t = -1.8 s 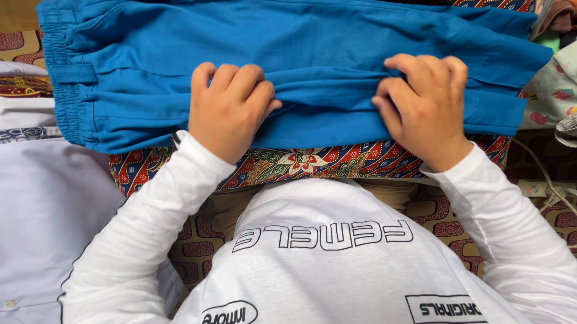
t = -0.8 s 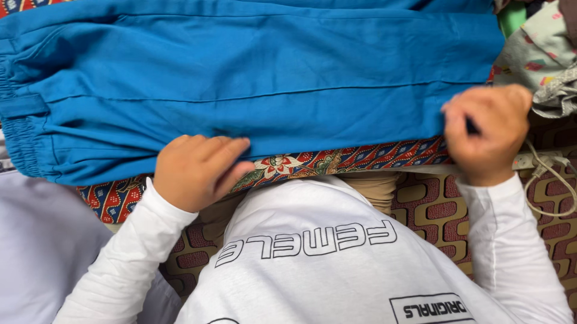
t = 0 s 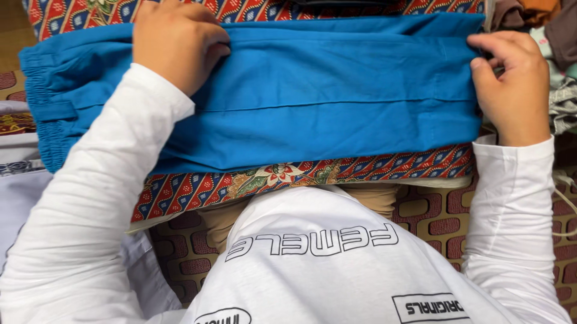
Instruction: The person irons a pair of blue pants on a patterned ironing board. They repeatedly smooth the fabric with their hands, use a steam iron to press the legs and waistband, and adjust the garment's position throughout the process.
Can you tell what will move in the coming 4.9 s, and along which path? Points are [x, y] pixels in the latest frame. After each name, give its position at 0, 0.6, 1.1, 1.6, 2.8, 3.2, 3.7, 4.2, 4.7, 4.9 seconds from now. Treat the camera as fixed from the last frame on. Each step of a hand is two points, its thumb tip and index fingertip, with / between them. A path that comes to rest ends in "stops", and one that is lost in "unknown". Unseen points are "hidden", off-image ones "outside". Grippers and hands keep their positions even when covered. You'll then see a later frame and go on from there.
blue pants: [261, 97] [274, 94] [292, 96] [283, 81] [279, 74] [273, 70] [264, 81] [272, 89] [267, 82] [271, 76]
black and chrome iron: [343, 5] [343, 5] [343, 5] [343, 5] [343, 5] [343, 5] [343, 5] [343, 5] [343, 5] outside
left hand: [219, 50]/[218, 41] [209, 38]/[206, 35] [174, 22]/[177, 21] outside/[196, 1] [271, 106]/[267, 98] [246, 139]/[269, 127] [284, 179]/[272, 112] [238, 127]/[175, 82] [83, 89]/[12, 57] [78, 64]/[34, 47]
right hand: [476, 64]/[474, 43] [495, 63]/[501, 63] outside [515, 15]/outside [488, 114]/[511, 86] [526, 89]/[524, 81] [394, 127]/[391, 98] [396, 89]/[443, 35] [363, 9]/outside outside

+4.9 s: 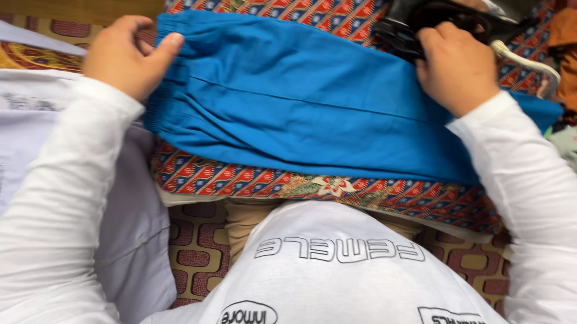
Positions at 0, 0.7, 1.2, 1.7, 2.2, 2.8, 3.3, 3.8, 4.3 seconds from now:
blue pants: [329, 103] [329, 143] [312, 137] [308, 79] [315, 84] [321, 80] [325, 76] [334, 79] [311, 108]
black and chrome iron: [446, 20] [333, 101] [321, 95] [292, 124] [305, 129] [291, 122] [290, 119] [276, 126] [380, 130]
left hand: [178, 50]/[147, 26] [193, 61]/[178, 36] [178, 72]/[132, 71] [183, 108]/[179, 105] [199, 130]/[186, 117] [189, 93]/[171, 104] [184, 86]/[164, 103] [187, 88]/[163, 101] [183, 95]/[158, 84]
right hand: [422, 61]/[426, 43] [344, 117]/[367, 99] [327, 104]/[352, 93] [296, 147]/[318, 123] [311, 153]/[331, 129] [293, 135]/[313, 115] [293, 138]/[313, 118] [282, 151]/[312, 132] [382, 134]/[411, 134]

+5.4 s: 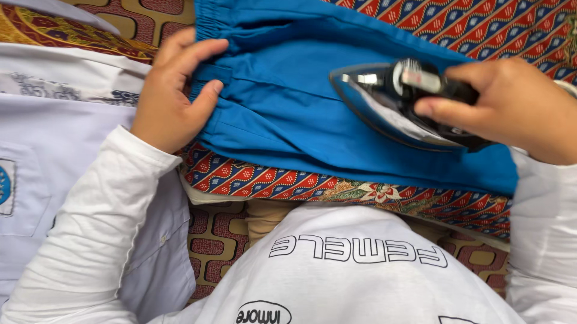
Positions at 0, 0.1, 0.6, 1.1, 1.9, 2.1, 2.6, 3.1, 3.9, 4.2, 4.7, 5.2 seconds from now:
blue pants: [347, 112] [353, 86] [378, 70] [378, 80] [360, 100] [365, 101] [367, 105] [363, 73] [362, 57] [363, 44] [349, 88] [347, 94]
black and chrome iron: [410, 101] [411, 118] [363, 114] [387, 127] [421, 96] [469, 121] [424, 82] [396, 113] [346, 103] [348, 94] [429, 124] [413, 133]
left hand: [219, 85]/[224, 44] [222, 84]/[223, 49] [262, 139]/[265, 135] [273, 154]/[277, 131] [360, 138]/[345, 77] [359, 139]/[343, 79] [354, 135]/[345, 100] [324, 156]/[328, 149] [321, 156]/[322, 151] [319, 153]/[322, 146] [326, 161]/[304, 162] [309, 147]/[304, 143]
right hand: [421, 115]/[438, 107] [427, 141]/[440, 123] [379, 140]/[401, 119] [400, 158]/[428, 137] [422, 86]/[456, 87] [469, 105]/[492, 108] [425, 77]/[454, 80] [401, 127]/[418, 110] [339, 112]/[356, 89] [348, 102]/[373, 88] [441, 149]/[463, 132] [410, 155]/[437, 145]

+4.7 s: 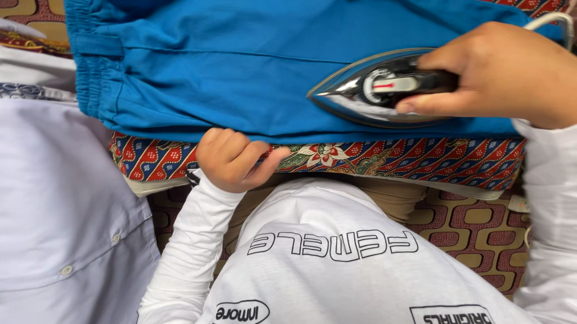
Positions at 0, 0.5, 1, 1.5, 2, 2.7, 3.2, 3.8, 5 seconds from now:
blue pants: [293, 63] [295, 70] [306, 72] [301, 73] [296, 67] [304, 68] [301, 67] [302, 66] [300, 72]
black and chrome iron: [388, 88] [367, 102] [451, 87] [455, 47] [530, 96] [559, 139] [553, 121] [550, 143] [472, 103]
left hand: [285, 146]/[261, 152] [267, 134]/[261, 131] [264, 131]/[260, 133] [264, 132]/[261, 135] [261, 127]/[259, 130] [252, 127]/[247, 133] [250, 123]/[245, 130] [248, 123]/[244, 129] [374, 137]/[380, 115]
right hand: [403, 113]/[426, 91] [365, 127]/[397, 110] [450, 92]/[478, 89] [454, 50]/[487, 37] [543, 88]/[548, 99] outside outside outside/[569, 153] [472, 98]/[494, 110]

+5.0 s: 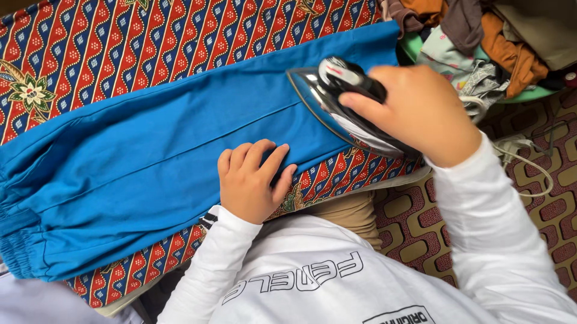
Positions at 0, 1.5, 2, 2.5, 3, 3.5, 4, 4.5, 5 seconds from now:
blue pants: [198, 148] [199, 138] [202, 137] [197, 136] [186, 143] [197, 168] [211, 172] [189, 183] [193, 171]
black and chrome iron: [352, 103] [399, 82] [433, 95] [432, 94] [428, 95] [218, 125] [97, 163] [100, 159] [102, 167]
left hand: [292, 167]/[285, 148] [291, 159]/[284, 147] [289, 158]/[282, 147] [290, 156]/[282, 144] [284, 155]/[276, 156] [83, 211]/[56, 212] [17, 203]/outside [1, 194]/outside [45, 203]/outside
right hand: [346, 102]/[375, 98] [396, 66]/[417, 72] [446, 65]/[454, 88] [440, 73]/[457, 97] [443, 94]/[449, 91] [239, 123]/[234, 95] [88, 163]/[102, 135] [95, 158]/[116, 133] [109, 169]/[128, 145]

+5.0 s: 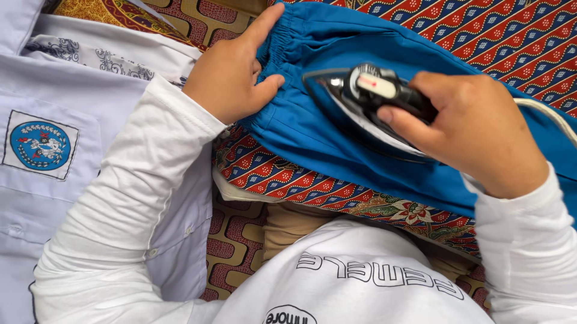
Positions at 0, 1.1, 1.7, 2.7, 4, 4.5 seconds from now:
blue pants: [401, 167] [421, 94] [415, 78] [375, 149] [438, 87] [435, 85]
black and chrome iron: [374, 108] [360, 129] [363, 121] [397, 106] [407, 118] [434, 133]
left hand: [278, 85]/[274, 1] [275, 78]/outside [276, 80]/outside [270, 78]/[285, 32] [263, 73]/[278, 29] [280, 75]/[299, 25]
right hand: [386, 117]/[416, 112] [364, 142]/[393, 133] [371, 128]/[399, 117] [405, 98]/[433, 92] [410, 126]/[440, 120] [440, 138]/[468, 135]

